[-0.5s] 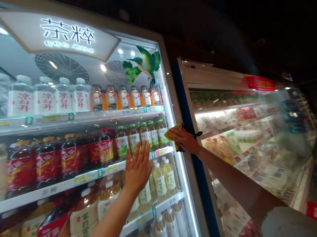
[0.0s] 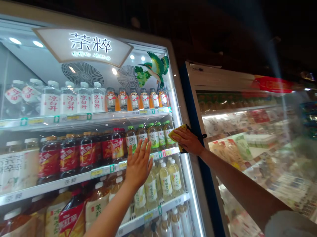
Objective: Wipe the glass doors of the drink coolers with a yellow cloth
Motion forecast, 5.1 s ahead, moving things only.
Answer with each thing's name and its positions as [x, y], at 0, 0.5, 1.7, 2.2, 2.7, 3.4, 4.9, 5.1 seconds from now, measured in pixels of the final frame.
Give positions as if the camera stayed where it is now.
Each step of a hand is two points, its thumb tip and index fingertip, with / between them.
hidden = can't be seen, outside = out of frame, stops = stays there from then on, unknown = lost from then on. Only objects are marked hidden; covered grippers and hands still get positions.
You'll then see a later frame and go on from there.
yellow cloth with black trim: [180, 136] [169, 141] [136, 142] [122, 147] [105, 151] [73, 165] [22, 169] [9, 185]
left hand: [153, 158]/[151, 142] [145, 160]/[143, 143] [95, 171]/[87, 152] [68, 187]/[56, 167] [57, 193]/[40, 174] [30, 207]/[12, 184] outside outside
right hand: [178, 141]/[170, 136] [166, 149]/[158, 143] [128, 146]/[123, 134] [114, 151]/[110, 139] [96, 157]/[91, 144] [58, 179]/[51, 164] outside outside

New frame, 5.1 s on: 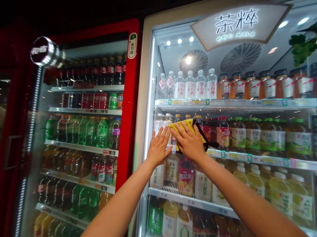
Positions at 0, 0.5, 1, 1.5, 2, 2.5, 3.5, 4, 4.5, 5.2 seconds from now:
yellow cloth with black trim: [186, 132] [173, 127] [161, 124] [155, 125] [145, 133] [143, 111] [155, 109] [170, 110] [189, 111] [224, 119]
left hand: [170, 145]/[170, 130] [152, 145]/[151, 130] [142, 143]/[139, 129] [138, 147]/[134, 132] [130, 148]/[127, 133] [134, 141]/[130, 126] [139, 128]/[137, 115] [149, 126]/[147, 112] [167, 124]/[166, 109] [188, 127]/[186, 110]
right hand: [176, 140]/[169, 130] [163, 133]/[158, 122] [152, 129]/[148, 119] [147, 129]/[142, 119] [140, 141]/[132, 134] [137, 117]/[131, 108] [146, 114]/[143, 104] [161, 113]/[158, 103] [179, 113]/[177, 102] [211, 121]/[211, 109]

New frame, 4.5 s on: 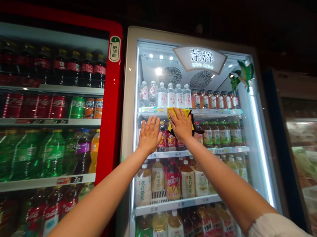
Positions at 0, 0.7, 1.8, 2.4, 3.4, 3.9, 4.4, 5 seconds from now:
yellow cloth with black trim: [180, 119] [205, 124] [225, 125] [231, 126] [240, 124] [248, 123] [258, 123] [266, 115]
left hand: [161, 133]/[160, 118] [180, 133]/[179, 119] [213, 133]/[213, 121] [215, 133]/[218, 120] [215, 132]/[220, 119] [231, 134]/[237, 120] [245, 133]/[250, 120] [255, 130]/[257, 117]
right hand: [172, 121]/[168, 111] [197, 126]/[195, 117] [220, 129]/[213, 120] [224, 128]/[219, 119] [233, 125]/[229, 117] [242, 123]/[239, 115] [251, 124]/[247, 116] [261, 116]/[256, 109]

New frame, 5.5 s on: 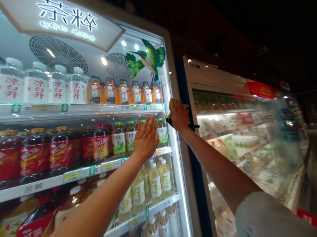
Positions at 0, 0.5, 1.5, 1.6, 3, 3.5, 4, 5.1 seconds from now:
yellow cloth with black trim: [178, 111] [178, 107] [167, 111] [157, 114] [135, 117] [110, 120] [79, 123] outside
left hand: [158, 135]/[157, 120] [158, 136]/[157, 119] [138, 137]/[136, 119] [135, 137]/[133, 120] [69, 143]/[69, 123] [36, 154]/[32, 129] [4, 162]/outside outside
right hand: [172, 112]/[171, 102] [173, 108]/[169, 99] [159, 112]/[156, 103] [149, 116]/[146, 106] [124, 119]/[121, 112] [98, 123]/[92, 115] [65, 129]/[56, 120] outside

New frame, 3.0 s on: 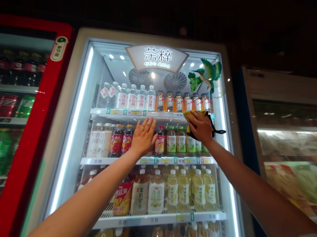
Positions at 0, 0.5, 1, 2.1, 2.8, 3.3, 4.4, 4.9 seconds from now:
yellow cloth with black trim: [197, 121] [180, 121] [163, 121] [133, 123] [126, 110] [109, 117] [57, 117] [57, 115]
left hand: [156, 134]/[156, 121] [142, 137]/[142, 122] [130, 138]/[129, 123] [92, 141]/[91, 125] [93, 141]/[94, 126] [69, 146]/[70, 130] [39, 163]/[43, 144] [36, 166]/[38, 147]
right hand: [189, 121]/[185, 116] [172, 122]/[168, 116] [155, 124]/[150, 118] [125, 126]/[121, 118] [118, 112]/[113, 106] [99, 124]/[94, 113] [48, 125]/[45, 113] [47, 120]/[44, 108]

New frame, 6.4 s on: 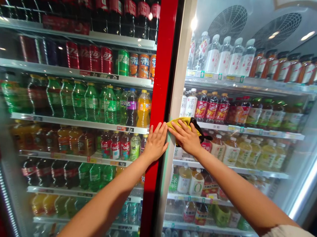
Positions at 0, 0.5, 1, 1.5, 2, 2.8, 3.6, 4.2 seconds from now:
yellow cloth with black trim: [183, 128] [185, 119] [183, 125] [180, 137] [180, 157] [181, 153] [179, 107] [178, 124]
left hand: [168, 142]/[168, 126] [169, 135]/[170, 118] [162, 136]/[163, 119] [157, 141]/[159, 125] [163, 140]/[162, 122] [162, 143]/[160, 125] [149, 140]/[156, 126] [138, 140]/[144, 126]
right hand: [176, 137]/[167, 129] [178, 127]/[169, 119] [177, 131]/[167, 123] [174, 144]/[165, 136] [174, 164]/[166, 160] [176, 158]/[167, 152] [172, 115]/[166, 100] [175, 130]/[164, 119]

